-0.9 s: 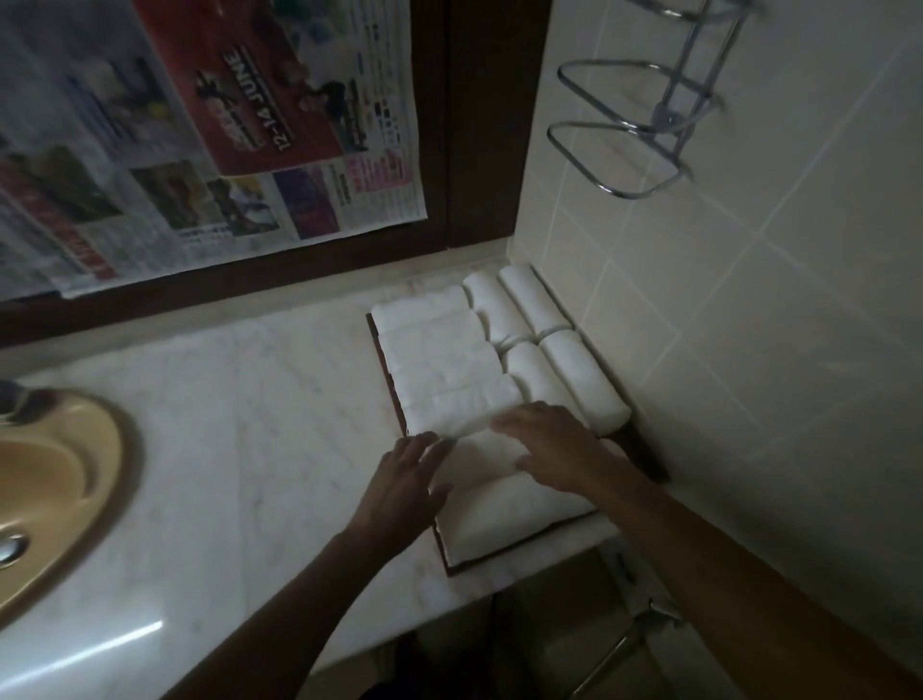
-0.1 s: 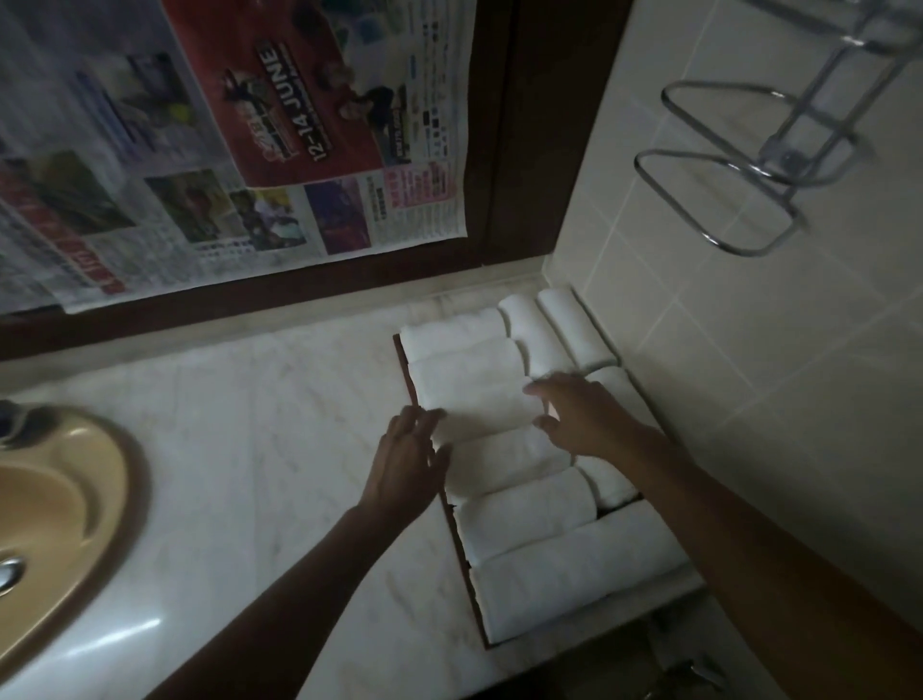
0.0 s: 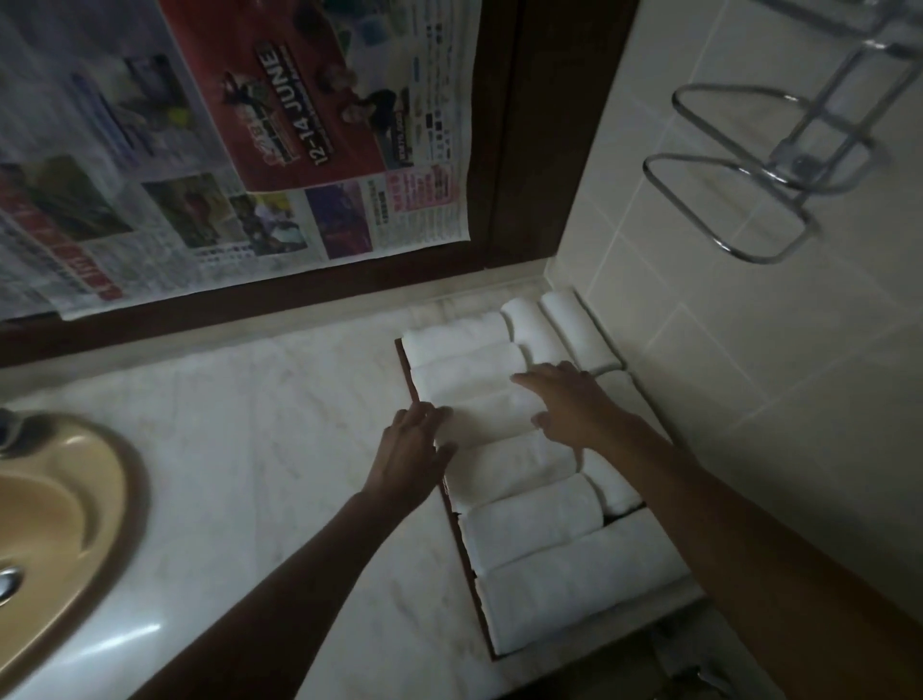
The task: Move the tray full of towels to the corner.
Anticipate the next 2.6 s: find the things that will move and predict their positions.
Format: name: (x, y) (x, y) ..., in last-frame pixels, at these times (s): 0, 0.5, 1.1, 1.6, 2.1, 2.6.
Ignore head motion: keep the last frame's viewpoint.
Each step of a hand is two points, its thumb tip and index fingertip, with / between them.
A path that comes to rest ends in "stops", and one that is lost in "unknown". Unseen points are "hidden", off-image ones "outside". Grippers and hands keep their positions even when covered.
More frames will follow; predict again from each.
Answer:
left hand: (450, 446)/(446, 411) (438, 402)/(432, 362) (438, 352)/(442, 317) (556, 360)/(543, 328) (586, 328)/(570, 289) (597, 339)/(580, 303)
right hand: (530, 418)/(516, 376) (509, 383)/(491, 346) (538, 358)/(541, 326) (574, 446)/(574, 397) (629, 437)/(623, 412) (633, 446)/(627, 413)

